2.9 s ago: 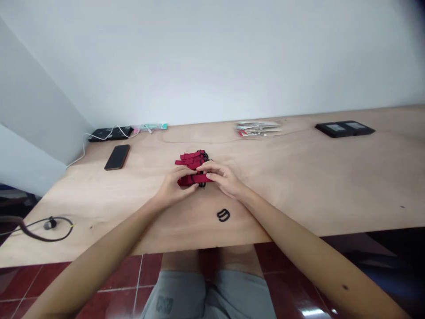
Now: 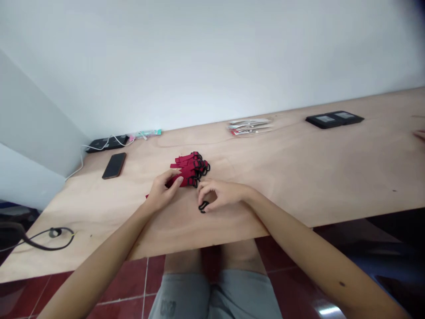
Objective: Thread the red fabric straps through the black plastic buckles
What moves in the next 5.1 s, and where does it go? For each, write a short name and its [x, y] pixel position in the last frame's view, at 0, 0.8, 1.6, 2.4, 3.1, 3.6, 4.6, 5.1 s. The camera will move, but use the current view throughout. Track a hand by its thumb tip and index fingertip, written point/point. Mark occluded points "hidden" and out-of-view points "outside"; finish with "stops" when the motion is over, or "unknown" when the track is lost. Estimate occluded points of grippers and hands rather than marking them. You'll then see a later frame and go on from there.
red fabric strap: [171, 183] [175, 185] [179, 188] [182, 190] [193, 184] [195, 183] [188, 183] [186, 184]
black plastic D-ring buckle: [203, 206] [197, 184] [194, 187] [194, 188] [192, 188] [194, 186] [195, 187] hidden
left hand: [180, 178]/[183, 175] [184, 182]/[185, 185] [191, 185]/[192, 190] [194, 192]/[196, 183] [192, 194]/[195, 183] [193, 191]/[191, 182] [191, 187]/[189, 177] [192, 188]/[190, 178]
right hand: [205, 212]/[199, 208] [197, 186]/[196, 179] [195, 185]/[194, 181] [191, 189]/[198, 190] [206, 172]/[211, 175] [206, 166]/[202, 174] [197, 180]/[195, 174] [195, 182]/[194, 177]

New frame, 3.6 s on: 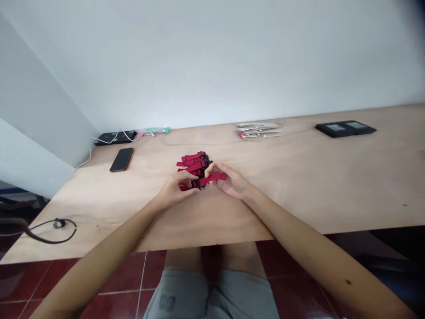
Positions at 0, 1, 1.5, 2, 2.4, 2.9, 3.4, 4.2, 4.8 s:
red fabric strap: [203, 182] [195, 181] [193, 182] [192, 182] [191, 181] [191, 183] [191, 183] [190, 184] [197, 179]
right hand: [215, 165]/[210, 173] [204, 178]/[202, 173] [202, 181]/[201, 176] [201, 181]/[198, 172] [200, 179]/[197, 171] [200, 180]/[197, 173] [200, 181]/[199, 166] [196, 182]/[199, 176] [212, 169]/[208, 169]

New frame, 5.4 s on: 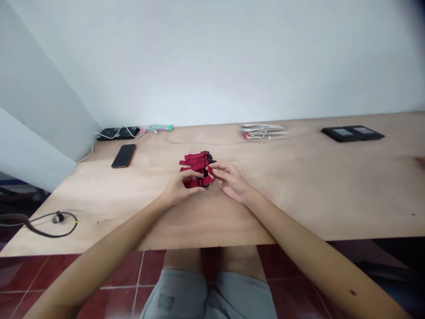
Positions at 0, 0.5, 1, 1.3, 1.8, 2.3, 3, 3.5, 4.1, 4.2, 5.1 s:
red fabric strap: [198, 182] [194, 182] [194, 184] [194, 184] [194, 185] [194, 184] [193, 182] [195, 176] [196, 175] [198, 173] [194, 175]
left hand: [205, 189]/[204, 177] [205, 187]/[204, 173] [205, 189]/[204, 174] [204, 190]/[203, 176] [205, 189]/[205, 179] [205, 188]/[205, 178] [203, 187]/[202, 176] [199, 178]/[195, 181] [196, 177]/[193, 182] [189, 170]/[186, 176] [189, 174]/[191, 173]
right hand: [211, 171]/[209, 168] [204, 178]/[202, 173] [203, 180]/[200, 173] [203, 182]/[199, 173] [202, 183]/[198, 172] [202, 182]/[198, 173] [202, 181]/[200, 173] [205, 175]/[202, 167] [204, 183]/[201, 175] [209, 178]/[207, 169] [202, 179]/[204, 176]

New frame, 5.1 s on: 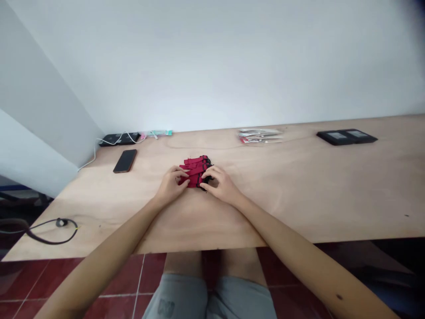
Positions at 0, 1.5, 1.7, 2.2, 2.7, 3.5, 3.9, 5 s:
left hand: [189, 178]/[190, 177] [170, 146]/[172, 155] [169, 143]/[171, 155] [169, 142]/[173, 153] [171, 143]/[175, 152] [161, 146]/[168, 153] [162, 147]/[167, 154] unknown
right hand: [201, 183]/[203, 180] [231, 140]/[224, 156] [228, 143]/[223, 157] [230, 142]/[223, 155] [228, 143]/[220, 154] [230, 142]/[220, 151] [233, 141]/[218, 153] [204, 188]/[203, 180]

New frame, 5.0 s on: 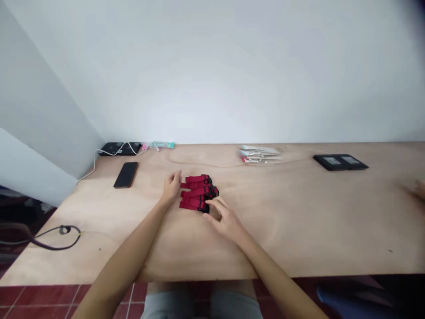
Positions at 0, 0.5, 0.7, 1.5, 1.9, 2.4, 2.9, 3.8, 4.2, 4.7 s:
red fabric strap: [193, 203] [196, 209] [199, 221] [203, 223] [207, 227] [206, 229] [206, 231] [206, 237] [206, 229] [208, 229]
black plastic D-ring buckle: [207, 207] [208, 215] [211, 227] [214, 226] hidden hidden hidden hidden hidden hidden
black plastic slider buckle: [201, 204] [205, 214] [207, 225] [208, 225] [205, 226] [204, 228] [204, 230] [202, 236] [202, 230] [195, 230]
right hand: [206, 213]/[205, 203] [206, 220]/[204, 209] [208, 232]/[207, 220] [207, 232]/[208, 220] [204, 234]/[205, 224] [204, 233]/[203, 226] [204, 236]/[202, 228] [202, 240]/[198, 233] [203, 235]/[203, 227] [207, 232]/[206, 227]

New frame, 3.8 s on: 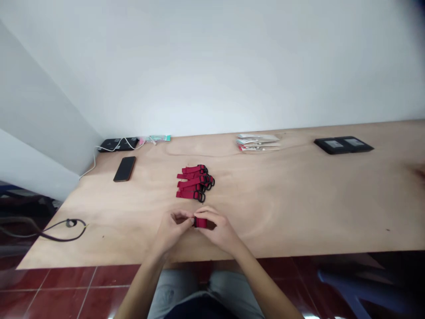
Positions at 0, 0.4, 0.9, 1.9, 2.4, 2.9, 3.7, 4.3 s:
red fabric strap: [201, 222] [200, 216] [202, 215] [194, 218] [189, 218] [191, 217] [179, 210] [195, 219]
black plastic slider buckle: [195, 222] [196, 216] [189, 216] [183, 217] [176, 219] [177, 220] [171, 209] [196, 220]
left hand: [197, 218]/[194, 218] [197, 218]/[194, 213] [195, 223]/[193, 212] [192, 221]/[190, 213] [184, 223]/[181, 214] [185, 222]/[183, 213] [170, 210]/[170, 207] [196, 223]/[194, 216]
right hand: [195, 226]/[192, 219] [197, 221]/[197, 214] [201, 218]/[200, 214] [199, 222]/[196, 214] [202, 223]/[194, 213] [201, 221]/[204, 204] [206, 215]/[203, 208] [205, 227]/[210, 238]

